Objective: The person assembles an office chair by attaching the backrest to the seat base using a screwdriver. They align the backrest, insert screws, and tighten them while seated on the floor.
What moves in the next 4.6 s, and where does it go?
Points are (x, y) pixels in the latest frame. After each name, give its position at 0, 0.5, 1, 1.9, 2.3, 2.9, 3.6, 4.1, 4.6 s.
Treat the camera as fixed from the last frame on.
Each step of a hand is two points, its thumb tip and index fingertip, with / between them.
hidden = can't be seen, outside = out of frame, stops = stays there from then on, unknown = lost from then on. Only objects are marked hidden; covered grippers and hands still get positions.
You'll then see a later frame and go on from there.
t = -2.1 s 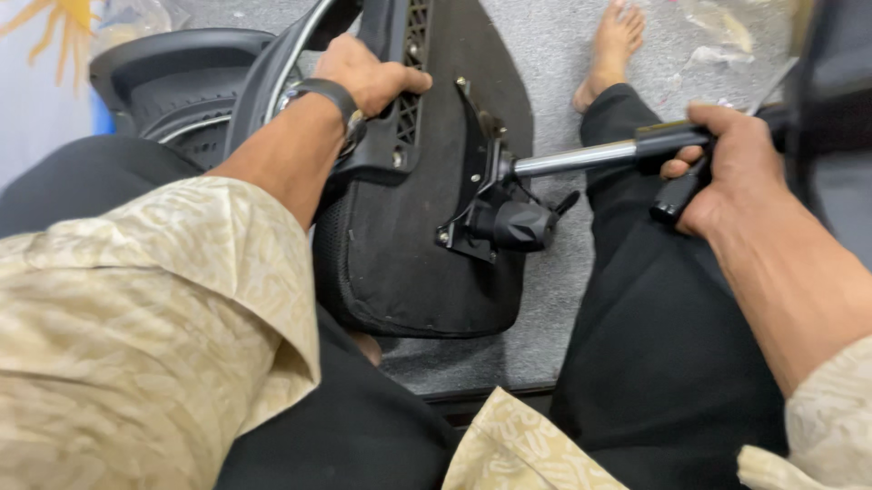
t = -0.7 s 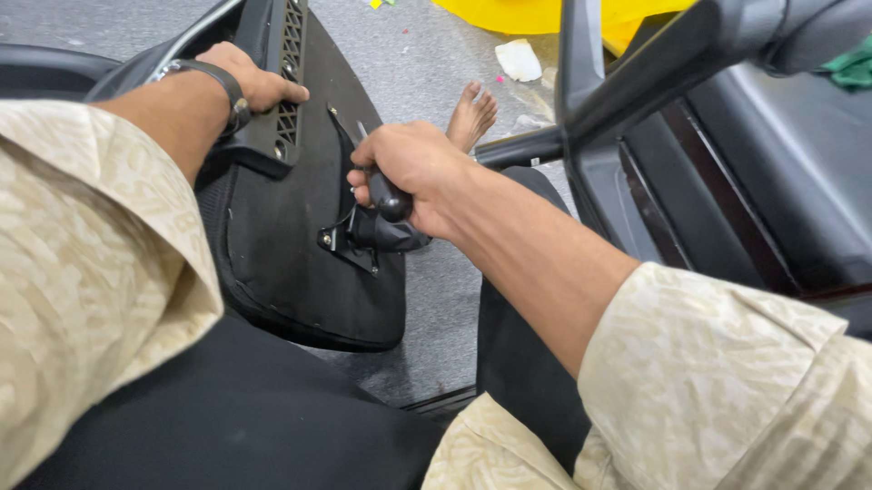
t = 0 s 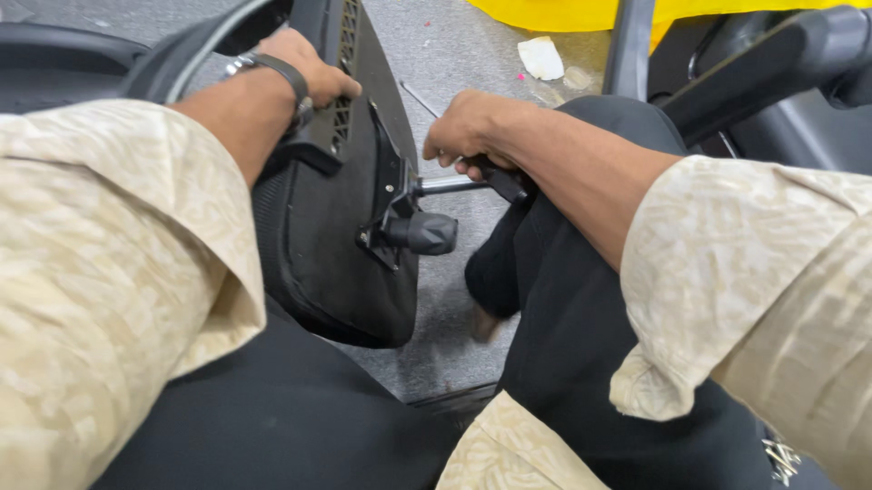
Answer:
black office chair seat with wheeled base: (347, 197) (350, 193) (342, 204) (346, 207) (336, 210) (341, 196) (331, 185) (316, 187) (322, 174)
black loop armrest with silver trim: (259, 48) (262, 57) (253, 66) (277, 48) (287, 44) (287, 30) (292, 28) (316, 111) (335, 95)
black-handled screwdriver: (470, 152) (482, 67) hidden hidden hidden hidden hidden hidden hidden
left hand: (360, 91)/(310, 75) (360, 102)/(314, 83) (359, 106)/(311, 90) (366, 110)/(312, 73) (364, 111)/(306, 75) (369, 106)/outside (381, 96)/(383, 43) (386, 102)/(352, 84) (376, 112)/(356, 77)
right hand: (426, 152)/(440, 162) (447, 71)/(440, 75) (462, 153)/(453, 151) (515, 191)/(510, 188) (531, 199)/(525, 197) (533, 194)/(527, 195) (503, 189)/(498, 192) (489, 183)/(485, 191) (498, 198)/(503, 207)

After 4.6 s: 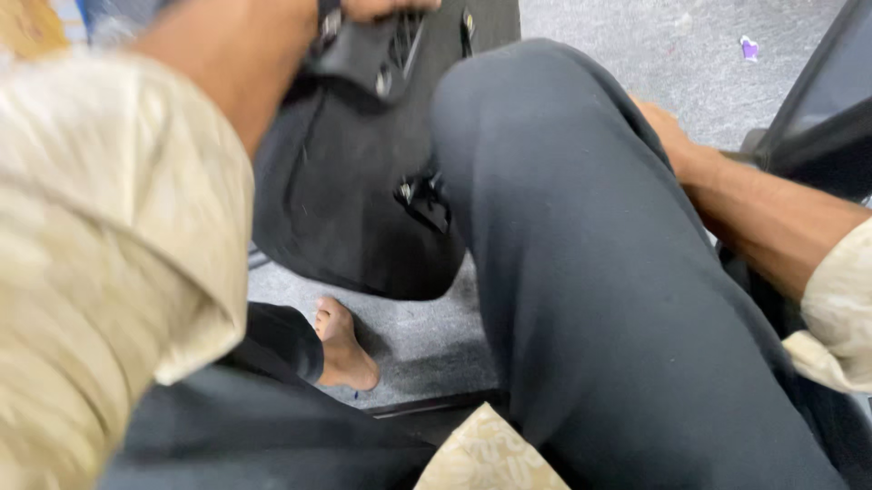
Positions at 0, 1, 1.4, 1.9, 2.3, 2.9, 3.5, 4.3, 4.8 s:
black office chair seat with wheeled base: (375, 150) (397, 151) (384, 163) (402, 161) (393, 156) (396, 155) (392, 166) (397, 159) (392, 158)
black loop armrest with silver trim: (368, 54) outside outside outside outside outside outside outside outside
black-handled screwdriver: hidden outside (455, 27) (456, 15) (461, 15) (473, 16) (473, 24) (469, 27) (461, 26)
left hand: (415, 61)/(389, 21) (411, 49)/outside (418, 53)/outside (423, 102)/outside (365, 142)/(322, 41) (357, 125)/(342, 44) (370, 130)/(363, 47) (364, 135)/(352, 52) (365, 137)/(355, 52)
right hand: (591, 131)/(600, 140) outside outside outside/(410, 2) outside/(423, 9) outside outside outside outside/(422, 8)

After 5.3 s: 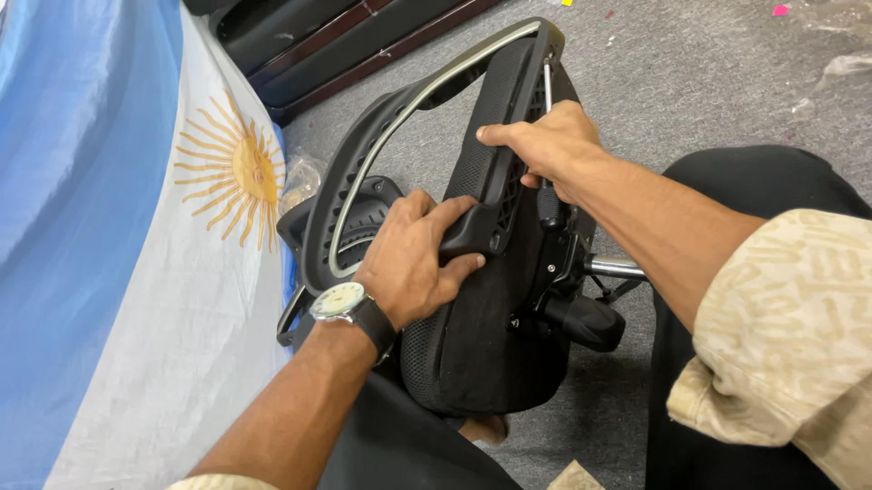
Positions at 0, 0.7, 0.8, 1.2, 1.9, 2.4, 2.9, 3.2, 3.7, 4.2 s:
black loop armrest with silver trim: (416, 150) (415, 151) (416, 147) (428, 144) (429, 135) (421, 150) (413, 154) (420, 159) (408, 167) (397, 183)
black-handled screwdriver: (549, 157) (547, 164) (546, 163) (553, 152) (550, 153) (540, 163) (536, 167) (538, 168) (545, 169) (551, 183)
left hand: (476, 263)/(469, 199) (477, 256)/(469, 190) (478, 254)/(472, 188) (484, 254)/(472, 197) (493, 176)/(460, 143) (496, 231)/(438, 159) (488, 241)/(438, 164) (505, 218)/(431, 148) (513, 232)/(449, 128) (526, 206)/(448, 127)
right hand: (487, 138)/(515, 157) (485, 136)/(504, 150) (487, 133)/(507, 149) (489, 130)/(515, 147) (489, 135)/(511, 145) (477, 150)/(514, 155) (479, 161)/(519, 166) (479, 165)/(514, 175) (486, 138)/(505, 160) (499, 141)/(512, 156)

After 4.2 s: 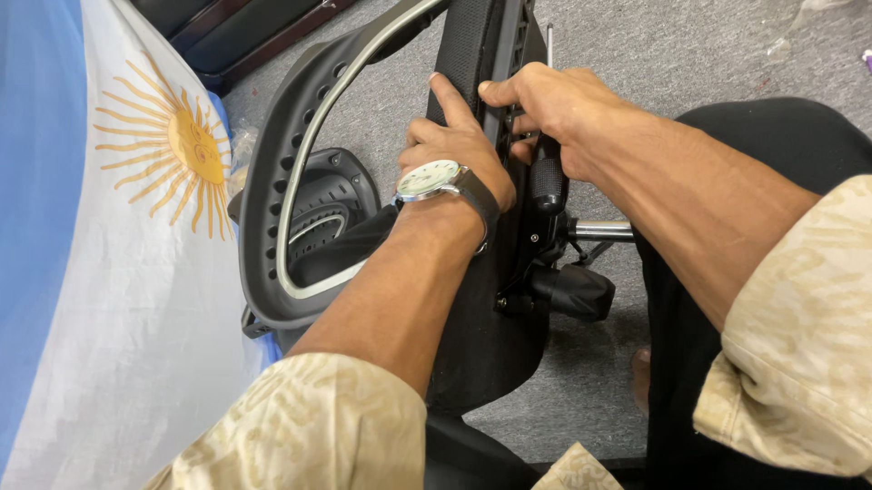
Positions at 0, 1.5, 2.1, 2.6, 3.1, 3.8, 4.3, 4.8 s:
black office chair seat with wheeled base: (501, 259) (490, 259) (494, 248) (490, 245) (503, 237) (500, 216) stops
black loop armrest with silver trim: (368, 143) (345, 133) (360, 109) (356, 107) (360, 125) (349, 111) (340, 111) (339, 108)
black-handled screwdriver: (549, 136) (538, 116) (538, 104) (531, 107) (568, 116) (865, 198) outside outside
left hand: (520, 164)/(425, 71) (504, 157)/(416, 72) (521, 159)/(424, 100) (515, 132)/(423, 104) (504, 138)/(421, 102) (505, 122)/(422, 89) (494, 122)/(404, 77) (491, 125)/(392, 81)
right hand: (489, 86)/(503, 105) (470, 70)/(494, 99) (467, 77)/(496, 103) (453, 76)/(490, 108) (501, 84)/(522, 93) (798, 138)/(739, 99) outside outside

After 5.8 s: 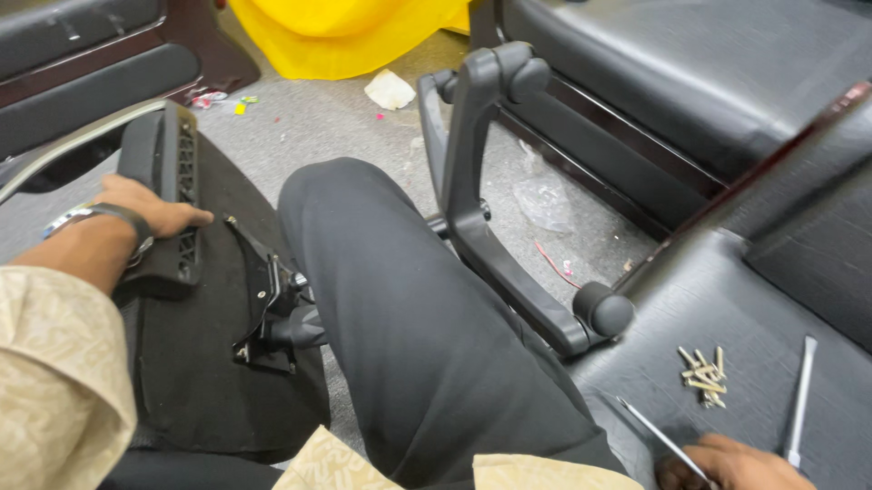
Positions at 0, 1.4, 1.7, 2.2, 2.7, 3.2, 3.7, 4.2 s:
black office chair seat with wheeled base: (218, 293) (227, 295) (219, 306) (227, 299) (231, 299) (233, 311) (231, 311) (243, 312)
black loop armrest with silver trim: (82, 177) (45, 228) (45, 235) (69, 240) (73, 240) (66, 250) (69, 246) (81, 242)
black-handled screwdriver: (674, 449) (345, 165) (300, 160) (276, 157) (271, 170) (271, 170) (271, 159) (255, 162)
small metal screw: hidden (287, 164) (248, 139) (232, 138) (228, 148) (230, 150) hidden hidden
left hand: (208, 221)/(108, 188) (216, 226)/(120, 195) (212, 227)/(130, 203) (225, 238)/(152, 153) (215, 239)/(188, 159) (222, 239)/(186, 183) (218, 228)/(190, 176) (229, 225)/(194, 174)
right hand: (680, 479)/(677, 472) (288, 161)/(294, 163) (251, 136)/(255, 137) (240, 136)/(239, 139) (233, 147)/(235, 149) (241, 149)/(240, 150) (239, 143)/(239, 145) (210, 142)/(223, 154)

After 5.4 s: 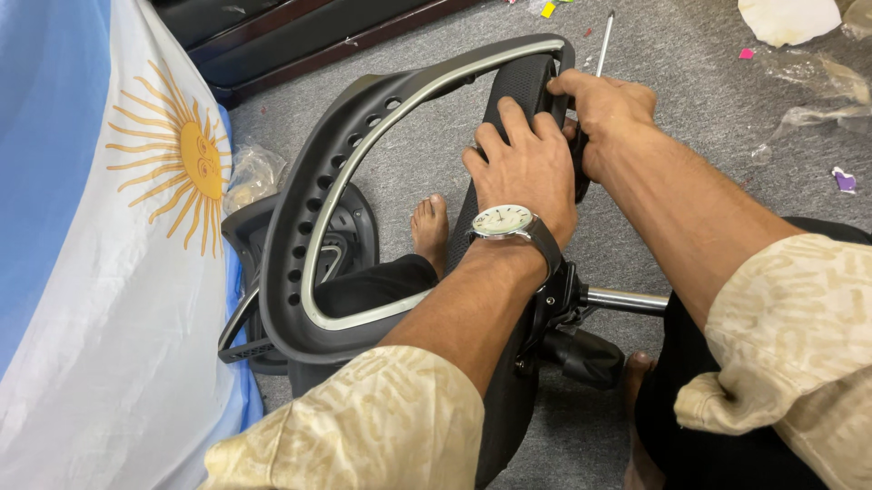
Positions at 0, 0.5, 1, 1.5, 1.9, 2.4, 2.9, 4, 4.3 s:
black office chair seat with wheeled base: (525, 313) (519, 316) (520, 314) (523, 290) (514, 285) (523, 282) (512, 283) stops
black loop armrest with silver trim: (402, 184) (393, 182) (388, 189) (383, 195) (374, 199) (370, 200) (368, 201) (365, 204) (362, 204)
black-handled screwdriver: (593, 109) (591, 105) (590, 112) (576, 127) (572, 131) (569, 141) (575, 137) (600, 153) (587, 179)
left hand: (551, 187)/(532, 125) (548, 199)/(532, 134) (549, 201)/(531, 118) (547, 193)/(448, 114) (544, 186)/(454, 125) (547, 170)/(444, 126) (520, 176)/(461, 148) (519, 173)/(458, 145) (519, 167)/(458, 144)
right hand: (556, 83)/(567, 90) (551, 84)/(563, 92) (547, 82)/(556, 88) (519, 102)/(537, 96) (519, 110)/(531, 90) (517, 117)/(535, 95) (530, 114)/(528, 104) (601, 117)/(586, 129) (580, 135)/(563, 147)

